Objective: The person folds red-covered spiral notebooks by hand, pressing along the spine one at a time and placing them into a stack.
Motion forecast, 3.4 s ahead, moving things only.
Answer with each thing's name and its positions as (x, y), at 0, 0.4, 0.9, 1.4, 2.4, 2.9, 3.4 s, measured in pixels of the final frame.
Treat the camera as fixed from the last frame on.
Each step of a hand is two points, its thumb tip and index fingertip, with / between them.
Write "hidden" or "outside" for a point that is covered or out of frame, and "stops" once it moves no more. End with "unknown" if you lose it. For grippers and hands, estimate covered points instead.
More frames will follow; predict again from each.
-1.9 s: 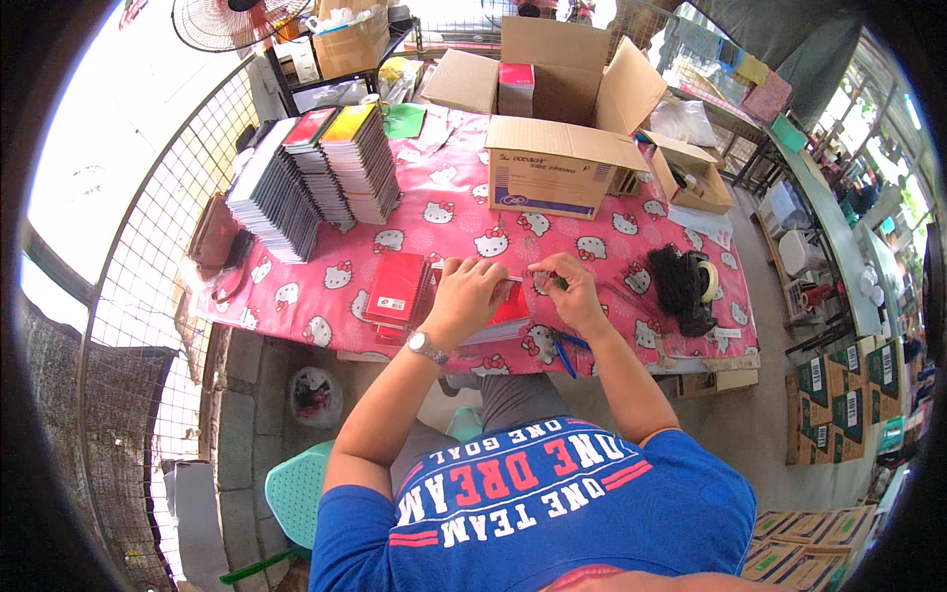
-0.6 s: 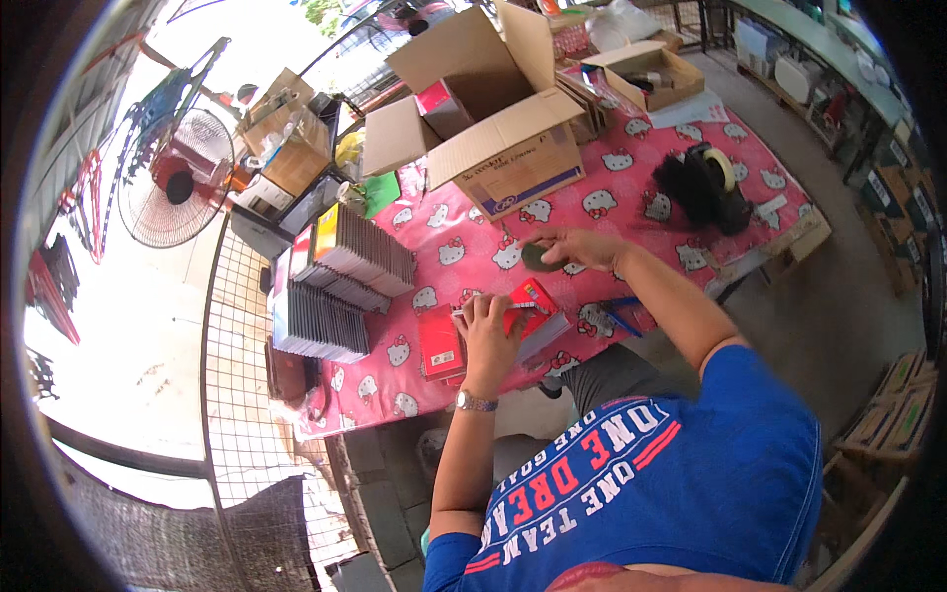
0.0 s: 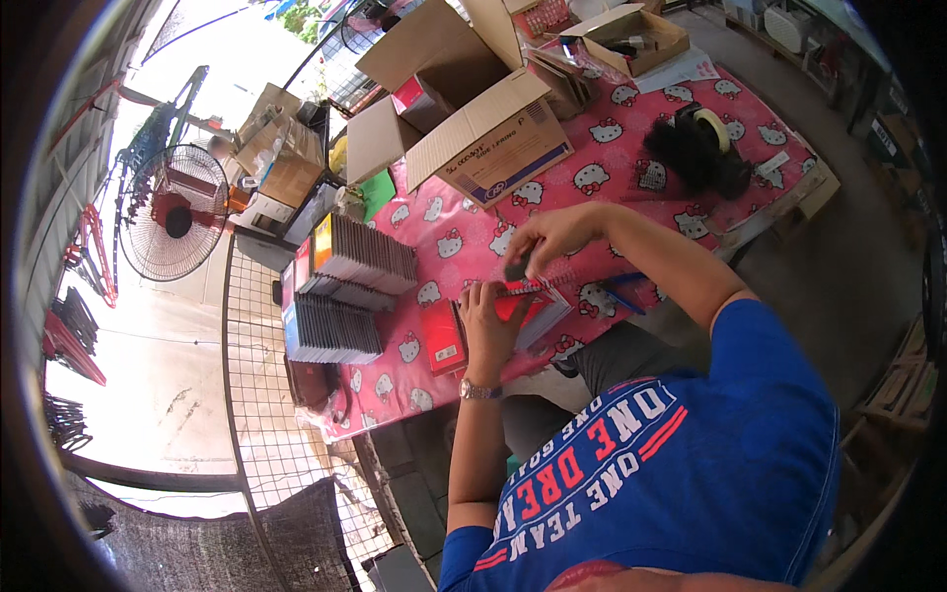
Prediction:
dark flat stone: (518, 266) (499, 272) (588, 237) stops
blue-handled pliers: (621, 290) (621, 290) (621, 290) (513, 317) (603, 285) (613, 290) (613, 290)
red spiral notebook: (511, 305) (504, 320) (514, 288) (509, 282) (433, 336) (443, 334) (443, 334)
left hand: (525, 298)/(503, 286) (499, 310)/(479, 296) (482, 297)/(481, 289) (482, 298)/(478, 287) (421, 354)/(418, 350) (478, 330)/(465, 315) (511, 307)/(511, 297)
right hand: (532, 278)/(511, 272) (512, 284)/(493, 279) (592, 284)/(590, 248) (511, 328)/(501, 295) (603, 288)/(602, 271) (660, 190)/(652, 177) (545, 262)/(526, 254)

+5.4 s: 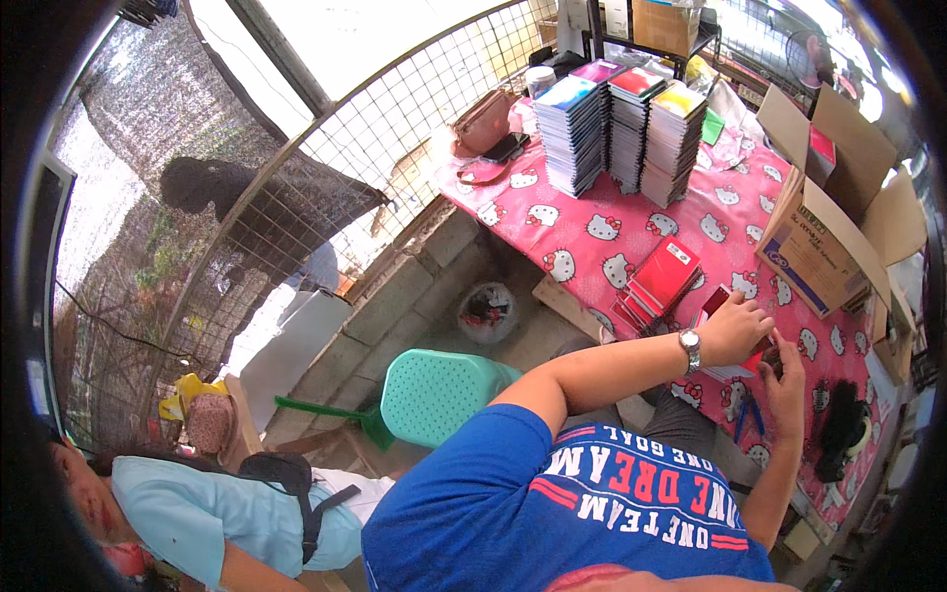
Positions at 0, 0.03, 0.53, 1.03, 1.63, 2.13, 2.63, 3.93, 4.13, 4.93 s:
dark flat stone: (771, 360) (771, 360) (771, 360) (757, 367) (777, 357) (780, 340) (789, 335) (767, 318) (763, 314) (794, 371)
blue-handled pliers: (747, 411) (747, 411) (747, 411) (747, 411) (747, 411) (747, 411) (747, 411) (747, 411) (752, 409) (777, 395)
red spiral notebook: (728, 318) (729, 319) (714, 319) (720, 328) (719, 332) (719, 333) (727, 334) (708, 330) (704, 330) (729, 324)
left hand: (758, 344)/(764, 331) (759, 343)/(765, 330) (749, 352)/(755, 339) (736, 358)/(746, 352) (731, 349)/(743, 330) (735, 340)/(744, 313) (743, 336)/(753, 315) (719, 313)/(722, 296) (714, 312)/(719, 292) (721, 298)/(720, 293)
right hand: (775, 356)/(774, 337) (775, 354)/(775, 334) (788, 330)/(787, 315) (743, 366)/(763, 347) (771, 362)/(757, 349) (771, 340)/(756, 330) (802, 321)/(780, 317) (759, 319)/(745, 308) (753, 318)/(739, 308) (740, 391)/(770, 372)

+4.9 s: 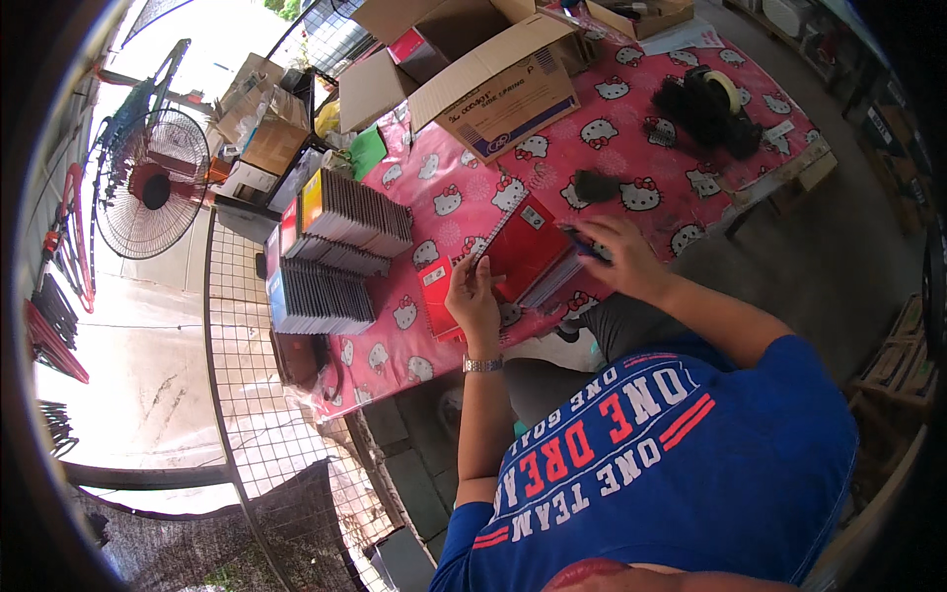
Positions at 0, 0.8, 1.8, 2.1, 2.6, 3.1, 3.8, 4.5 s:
dark flat stone: (595, 186) (595, 186) (595, 186) (595, 186) (595, 186) (595, 186) (595, 186) (531, 194)
blue-handled pliers: (587, 247) (602, 221) (650, 239) stops
red spiral notebook: (519, 249) (439, 264) (438, 300) stops
red spiral notebook: hidden (528, 258) (534, 253) (531, 256) (526, 263) (516, 270) (516, 269) (513, 280)
left hand: (482, 259)/(480, 254) (401, 285)/(401, 270) (551, 284)/(550, 259) (545, 287)/(544, 260) (528, 293)/(534, 271) (525, 262)/(515, 248) (534, 260)/(524, 243) (517, 275)/(499, 264)
right hand: (586, 265)/(581, 222) (595, 247)/(584, 213) (668, 150)/(666, 140) (638, 156)/(632, 139) (592, 219)/(578, 206) (564, 236)/(542, 231) (545, 235)/(528, 216) (546, 207)/(536, 190)

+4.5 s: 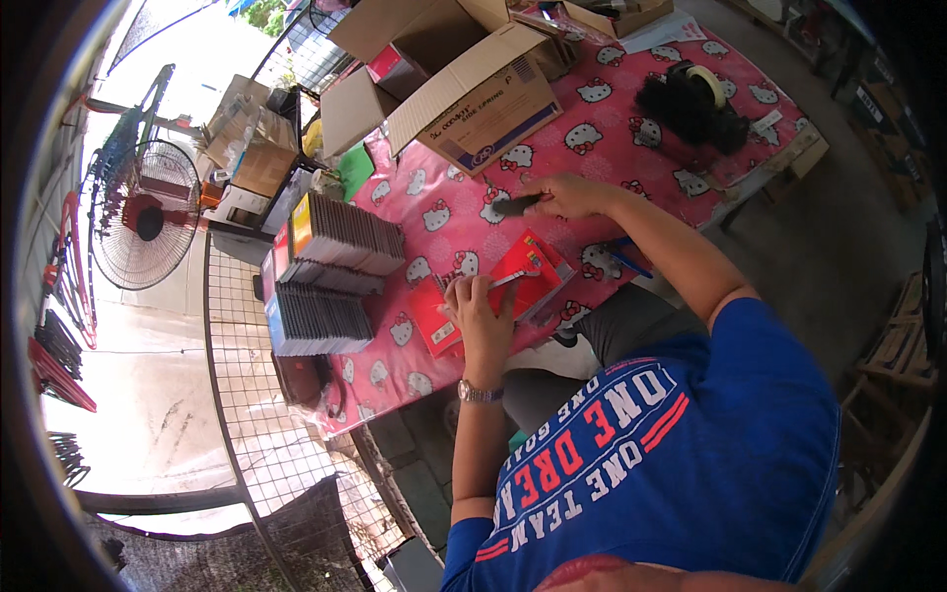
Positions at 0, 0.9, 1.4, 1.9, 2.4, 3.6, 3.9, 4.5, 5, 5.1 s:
dark flat stone: (516, 206) (522, 222) (500, 236) (490, 248) (499, 247) (582, 189) stops
blue-handled pliers: (626, 256) (626, 256) (626, 256) (626, 256) (626, 256) (509, 298) (577, 231) (630, 253) stops
red spiral notebook: (503, 293) (509, 288) (507, 282) (507, 284) (510, 285) (508, 260) (422, 293) (429, 313) stops
red spiral notebook: hidden hidden hidden hidden hidden hidden (520, 272) (517, 268) (498, 282) (504, 277)
left hand: (507, 288)/(488, 279) (491, 283)/(475, 266) (491, 277)/(476, 263) (487, 275)/(471, 262) (492, 271)/(477, 261) (480, 281)/(478, 269) (415, 319)/(408, 315) (543, 287)/(534, 277) (513, 256)/(495, 250) (526, 247)/(504, 246)
right hand: (532, 217)/(522, 201) (548, 226)/(530, 223) (529, 238)/(516, 236) (514, 244)/(502, 242) (528, 238)/(513, 243) (512, 302)/(496, 278) (575, 240)/(571, 219) (656, 154)/(661, 145) (649, 121)/(642, 109) (634, 124)/(627, 112)

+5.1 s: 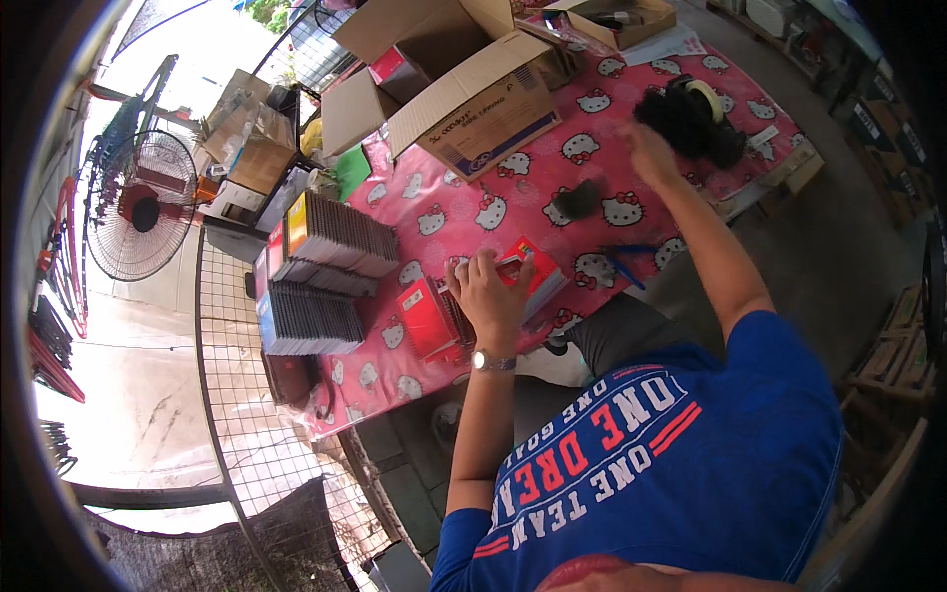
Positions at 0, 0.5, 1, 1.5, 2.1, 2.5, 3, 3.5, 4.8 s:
dark flat stone: (577, 200) (577, 200) (577, 200) (568, 204) (533, 240) (512, 247) (498, 244) (564, 205) (564, 205)
blue-handled pliers: (626, 262) (626, 262) (626, 262) (626, 262) (626, 262) (626, 262) (626, 262) (617, 263) (611, 245)
red spiral notebook: (496, 287) (493, 294) (496, 294) (491, 295) (504, 291) (503, 292) (506, 292) (502, 272) (429, 321)
left hand: (518, 258)/(496, 257) (521, 267)/(505, 267) (518, 286)/(508, 266) (511, 278)/(497, 264) (512, 283)/(498, 266) (479, 288)/(472, 275) (482, 285)/(471, 272) (469, 279)/(468, 273) (386, 296)/(385, 288)
right hand: (626, 138)/(619, 127) (531, 253)/(516, 246) (531, 278)/(519, 255) (567, 215)/(568, 191) (550, 255)/(517, 250) (533, 260)/(504, 254) (517, 235)/(482, 245) (604, 274)/(602, 240) (608, 252)/(602, 228)

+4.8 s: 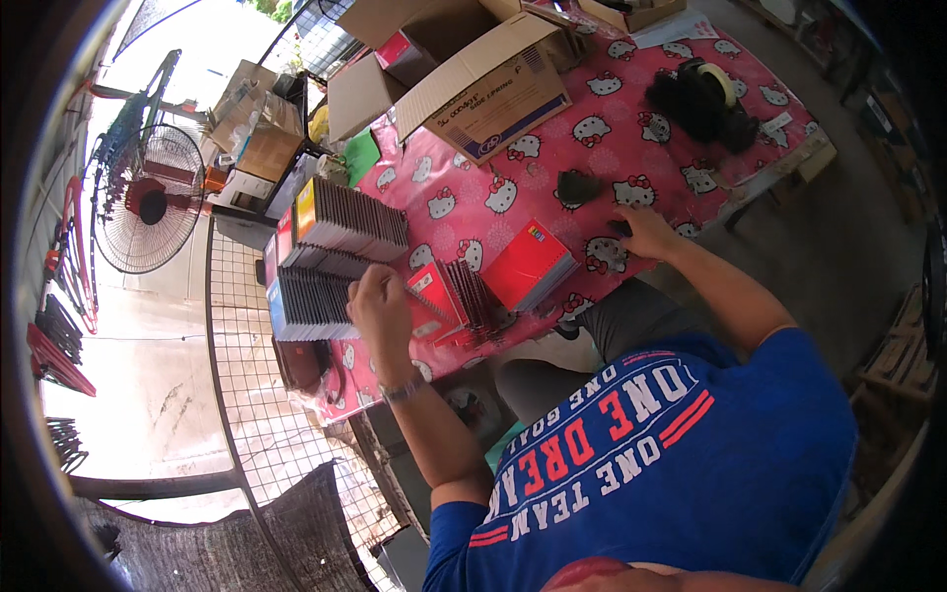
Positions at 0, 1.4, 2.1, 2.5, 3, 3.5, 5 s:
dark flat stone: (579, 188) (579, 188) (579, 188) (579, 188) (569, 195) (542, 225) (584, 189)
blue-handled pliers: (621, 228) (638, 247) stops
red spiral notebook: (525, 265) (507, 267) (511, 269) (507, 273) (503, 274) (513, 267) (519, 258)
left hand: (391, 282)/(391, 273) (512, 246)/(506, 237) (521, 249)/(514, 237) (528, 261)/(522, 248) (516, 262)/(503, 251) (529, 260)/(514, 242) (491, 251)/(484, 245)
right hand: (618, 236)/(612, 210) (549, 223)/(532, 219) (560, 240)/(534, 234) (542, 248)/(533, 239) (565, 205)/(564, 178) (553, 227)/(523, 229) (581, 205)/(574, 188)

